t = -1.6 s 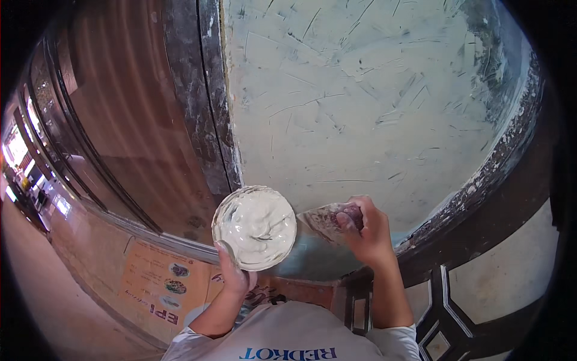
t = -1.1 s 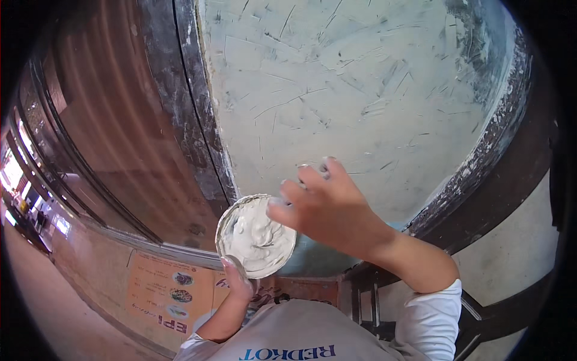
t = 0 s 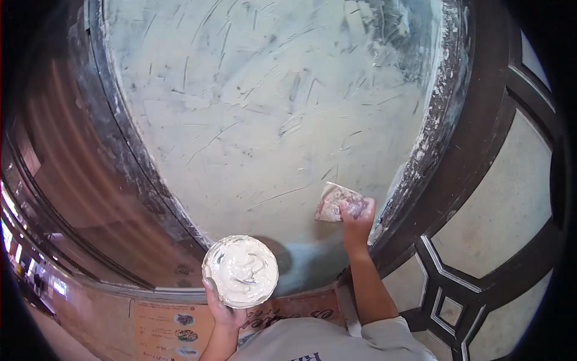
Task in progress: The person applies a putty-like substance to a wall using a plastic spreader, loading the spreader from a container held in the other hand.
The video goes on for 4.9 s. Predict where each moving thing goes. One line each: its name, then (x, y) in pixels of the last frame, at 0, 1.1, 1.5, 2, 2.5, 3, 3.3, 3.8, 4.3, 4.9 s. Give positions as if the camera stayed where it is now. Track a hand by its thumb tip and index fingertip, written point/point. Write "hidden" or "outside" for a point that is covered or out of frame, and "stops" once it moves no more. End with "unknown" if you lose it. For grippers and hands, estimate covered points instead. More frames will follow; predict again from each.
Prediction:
round container of white putty: hidden (274, 267) (284, 263) (292, 263) (278, 256) (255, 263) (242, 267) (222, 272) (208, 279) (210, 278)
red plastic putty spreader: (337, 203) (338, 191) (358, 189) (357, 205) (334, 240) (297, 244) (291, 247) (308, 252) (284, 228) (299, 221)
right hand: (339, 203)/(355, 201) (355, 186)/(367, 182) (369, 187)/(379, 183) (363, 204)/(372, 196) (339, 228)/(340, 207) (304, 236)/(305, 211) (294, 239)/(300, 218) (307, 246)/(314, 238) (285, 231)/(296, 227) (297, 225)/(308, 222)

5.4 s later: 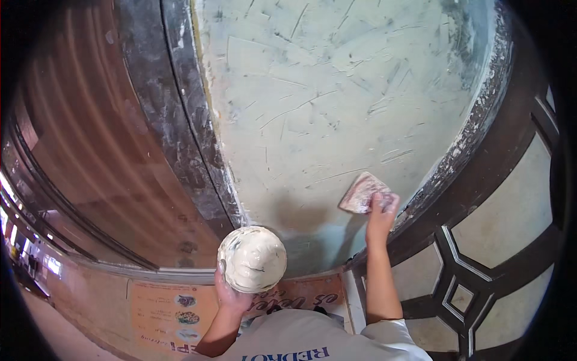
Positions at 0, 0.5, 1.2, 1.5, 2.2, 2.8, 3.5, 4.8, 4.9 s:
round container of white putty: (252, 259) (269, 256) (304, 248) (315, 248) (325, 244) (329, 242) (325, 240) (287, 247) (284, 248)
red plastic putty spreader: (364, 195) (365, 184) (398, 174) (399, 171) (414, 179) (372, 228) (397, 194) outside outside
left hand: (219, 261)/(237, 244) (237, 253)/(255, 240) (271, 248)/(290, 234) (283, 249)/(299, 235) (294, 245)/(310, 230) (299, 243)/(315, 231) (291, 243)/(309, 226) (254, 258)/(268, 235) (250, 259)/(263, 237)
right hand: (373, 194)/(377, 195) (383, 182)/(389, 178) (410, 174)/(412, 171) (408, 173)/(409, 170) (423, 177)/(426, 174) (374, 220)/(374, 200) (407, 187)/(405, 181) unknown

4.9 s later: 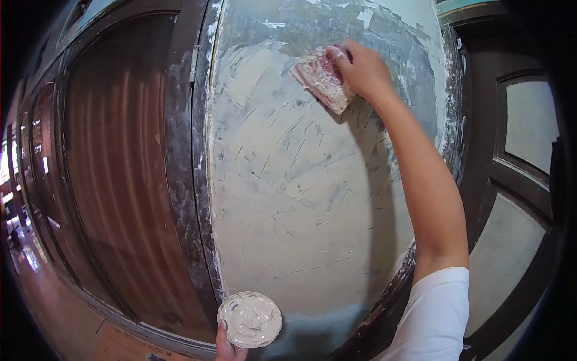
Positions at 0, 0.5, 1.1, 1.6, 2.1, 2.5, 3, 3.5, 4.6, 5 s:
round container of white putty: (250, 319) (244, 317) (246, 316) (244, 317) (242, 317) (238, 318) (237, 319) (237, 321) (261, 318) (276, 321)
red plastic putty spreader: (325, 79) (325, 73) (329, 68) (336, 62) (327, 62) (317, 75) (327, 75) (351, 90) (293, 304) (307, 303)
left hand: (221, 320)/(235, 308) (216, 319)/(229, 307) (218, 318)/(234, 306) (216, 318)/(232, 306) (213, 318)/(230, 306) (210, 319)/(227, 307) (209, 320)/(225, 308) (209, 321)/(226, 309) (229, 319)/(248, 307) (244, 324)/(261, 310)
right hand: (334, 47)/(345, 53) (336, 47)/(347, 53) (342, 42)/(347, 47) (347, 39)/(355, 46) (338, 40)/(345, 43) (333, 41)/(343, 45) (348, 37)/(355, 41) (376, 77)/(381, 82) (297, 284)/(295, 284) (312, 284)/(312, 285)

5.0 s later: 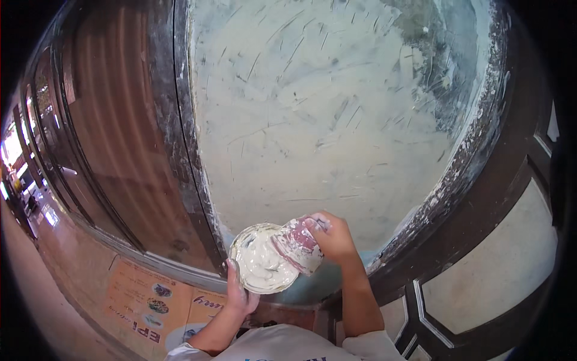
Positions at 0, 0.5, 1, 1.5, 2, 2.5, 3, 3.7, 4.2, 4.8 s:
round container of white putty: (263, 259) (251, 250) (229, 246) (229, 245) (228, 244) (233, 245) (235, 247) (240, 246) (242, 249) (239, 251)
red plastic putty spreader: (299, 244) (354, 57) outside outside outside outside outside outside outside outside
left hand: (227, 258)/(250, 244) (214, 252)/(236, 236) (196, 244)/(218, 230) unknown
right hand: (308, 222)/(309, 223) (390, 27)/(391, 34) outside outside outside outside outside outside outside outside

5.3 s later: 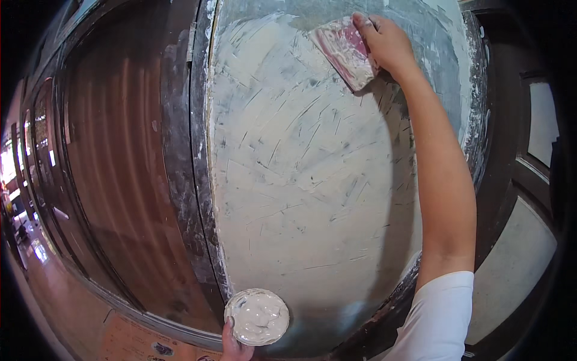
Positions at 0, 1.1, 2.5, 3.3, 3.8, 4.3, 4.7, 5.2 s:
round container of white putty: (257, 317) (258, 318) (277, 320) (276, 319) (274, 318) (268, 321) (267, 324) (274, 323)
red plastic putty spreader: (347, 51) (344, 53) (324, 51) (320, 51) (325, 48) (337, 55) (363, 56) (380, 111)
left hand: (227, 317)/(245, 306) (230, 317)/(244, 308) (247, 316)/(265, 308) (246, 315)/(265, 307) (241, 316)/(261, 307) (235, 321)/(254, 309) (235, 322)/(254, 311) (242, 321)/(261, 311)
right hand: (351, 16)/(361, 32) (353, 14)/(361, 33) (341, 13)/(347, 33) (338, 14)/(347, 31) (338, 12)/(349, 33) (347, 18)/(354, 32) (381, 23)/(383, 40) (404, 84)/(403, 102)

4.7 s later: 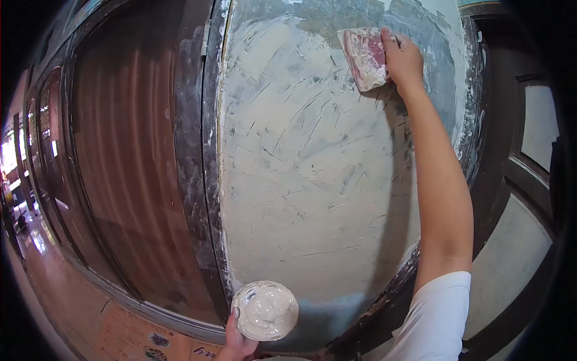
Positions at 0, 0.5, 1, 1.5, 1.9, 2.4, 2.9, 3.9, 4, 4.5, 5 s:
round container of white putty: (265, 310) (271, 310) (271, 298) (271, 294) (272, 293) (269, 297) (260, 290) (249, 290) (248, 290) (245, 291) hidden
red plastic putty spreader: (365, 58) (378, 108) (318, 271) (313, 286) (329, 291) (301, 284) (295, 281) (355, 139) (342, 133) (333, 116) (326, 79)
left hand: (234, 307)/(253, 298) (241, 306)/(260, 298) (239, 294)/(259, 286) (239, 288)/(257, 280) (239, 290)/(257, 281) (239, 295)/(253, 286) (225, 290)/(244, 278) (215, 289)/(235, 276) (214, 289)/(234, 276) (211, 291)/(230, 278) unknown
right hand: (383, 28)/(384, 43) (401, 83)/(401, 100) (335, 267)/(340, 269) (319, 292)/(320, 285) (334, 282)/(340, 279) (299, 274)/(308, 271) (308, 283)/(308, 276) (375, 133)/(379, 129) (364, 118)/(370, 114) (355, 96)/(361, 87) (339, 70)/(343, 63)

